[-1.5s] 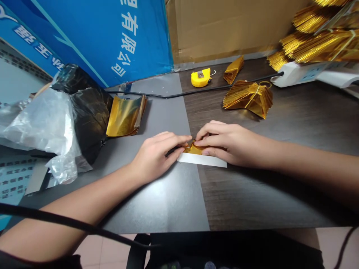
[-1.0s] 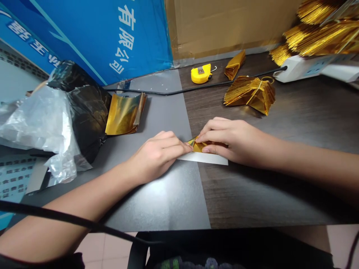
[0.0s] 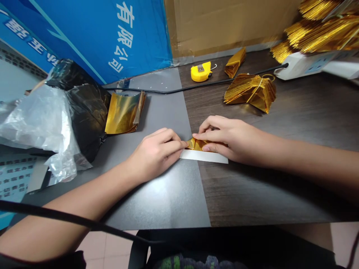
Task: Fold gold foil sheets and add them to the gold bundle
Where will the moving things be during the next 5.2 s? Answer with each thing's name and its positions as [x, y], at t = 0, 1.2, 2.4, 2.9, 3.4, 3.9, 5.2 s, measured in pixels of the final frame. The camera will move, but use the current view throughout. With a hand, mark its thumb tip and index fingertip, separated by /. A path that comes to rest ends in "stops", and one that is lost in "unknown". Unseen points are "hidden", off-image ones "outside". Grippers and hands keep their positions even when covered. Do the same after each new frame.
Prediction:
white-backed folded gold foil sheet: [199, 149] [199, 150] [198, 152] [196, 151] [197, 153] [196, 181] [185, 201]
left hand: [183, 148]/[186, 146] [184, 151]/[183, 149] [183, 155]/[184, 153] [182, 158]/[173, 161] [181, 157]/[180, 154] [186, 178]/[191, 166] [183, 217]/[175, 220]
right hand: [203, 144]/[191, 143] [204, 144]/[193, 144] [203, 147]/[186, 151] [201, 147]/[191, 152] [203, 154]/[191, 153] [202, 173]/[195, 168] [190, 226]/[196, 213]

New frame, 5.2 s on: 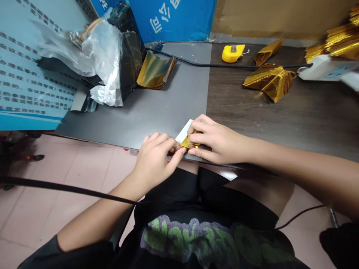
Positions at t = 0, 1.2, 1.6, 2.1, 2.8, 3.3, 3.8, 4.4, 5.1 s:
left hand: [184, 149]/[176, 153] [179, 146]/[172, 153] [178, 143]/[171, 153] [179, 143]/[171, 154] [179, 144]/[172, 152] [178, 145]/[172, 153] [177, 146]/[170, 151] [181, 160]/[186, 145] [182, 160]/[186, 145]
right hand: [189, 151]/[193, 150] [187, 146]/[196, 150] [187, 144]/[197, 150] [187, 145]/[197, 150] [189, 149]/[187, 151] [191, 151]/[191, 154] [193, 158]/[191, 155] [197, 162]/[186, 154] [203, 155]/[195, 154]

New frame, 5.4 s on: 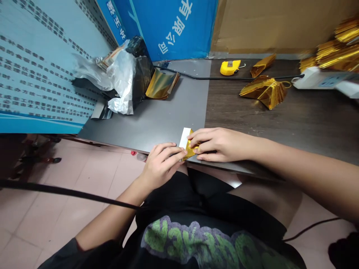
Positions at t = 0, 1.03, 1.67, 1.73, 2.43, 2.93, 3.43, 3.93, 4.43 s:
white-backed folded gold foil sheet: [189, 144] [187, 143] [187, 143] [187, 142] [186, 143] [187, 137] [186, 136] [185, 136] [187, 137]
left hand: [180, 160]/[186, 152] [187, 157]/[184, 157] [186, 156]/[184, 155] [186, 155]/[184, 155] [187, 155]/[184, 156] [185, 149]/[184, 151] [186, 149]/[183, 148] [179, 141]/[176, 139] [182, 129]/[184, 129]
right hand: [198, 158]/[195, 158] [191, 155]/[193, 154] [191, 155]/[193, 154] [190, 156]/[193, 154] [189, 156]/[190, 154] [191, 150]/[195, 146] [188, 151]/[193, 146] [184, 148]/[190, 145] [188, 145]/[193, 142]

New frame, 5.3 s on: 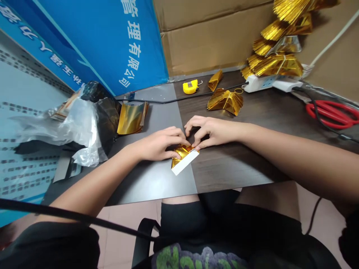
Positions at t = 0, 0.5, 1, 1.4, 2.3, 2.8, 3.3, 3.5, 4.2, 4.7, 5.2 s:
white-backed folded gold foil sheet: [184, 158] [187, 162] [188, 162] [188, 169] [188, 175] stops
left hand: [183, 159]/[190, 149] [184, 165]/[189, 156] [184, 164]/[188, 158] [186, 170]/[191, 163] [188, 183]/[192, 170] [186, 183]/[193, 169] stops
right hand: [195, 150]/[194, 150] [195, 148]/[197, 148] [198, 151]/[196, 149] [193, 196]/[188, 183] [190, 196]/[185, 197] [190, 194]/[186, 195] [186, 200]/[185, 196] [189, 196]/[187, 198] [186, 189]/[184, 193] stops

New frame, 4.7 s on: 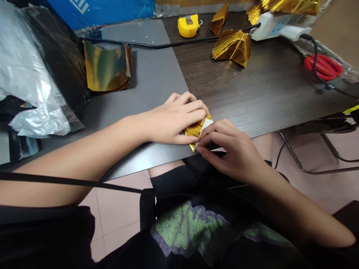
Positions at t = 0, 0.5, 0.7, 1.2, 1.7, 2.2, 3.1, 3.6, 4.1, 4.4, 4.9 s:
white-backed folded gold foil sheet: [199, 131] [199, 131] [199, 131] [198, 131] [200, 132] [200, 133] [200, 133] [199, 133] [202, 132] [211, 131] [214, 132]
left hand: [199, 141]/[204, 127] [199, 141]/[204, 127] [199, 141]/[204, 126] [199, 141]/[204, 127] [198, 141]/[204, 128] [198, 141]/[203, 127] [199, 142]/[204, 126] [199, 142]/[202, 126] [198, 141]/[201, 126] [202, 138]/[204, 126] [200, 135]/[198, 133]
right hand: [199, 145]/[200, 150] [199, 144]/[199, 148] [200, 146]/[197, 150] [200, 151]/[193, 151] [199, 163]/[196, 148] [196, 168]/[196, 149] [200, 165]/[193, 152] [198, 166]/[194, 148] [198, 163]/[191, 150] [209, 155]/[202, 144] [228, 138]/[222, 129]

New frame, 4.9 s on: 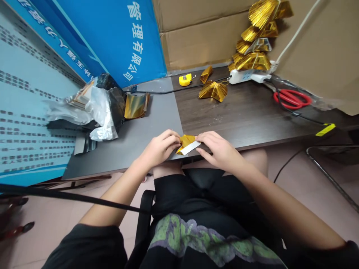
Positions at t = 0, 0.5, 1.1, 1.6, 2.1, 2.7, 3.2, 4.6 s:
left hand: [178, 145]/[180, 145] [178, 161]/[180, 153] [177, 161]/[180, 155] [179, 161]/[180, 158] [179, 158]/[180, 155] [178, 154]/[177, 154] [178, 151]/[174, 154] [179, 148]/[174, 156]
right hand: [197, 149]/[194, 142] [201, 152]/[196, 145] [204, 156]/[197, 149] [206, 156]/[200, 157] [203, 152]/[198, 153] [200, 152]/[197, 152] [198, 148]/[199, 149] [197, 143]/[199, 145]

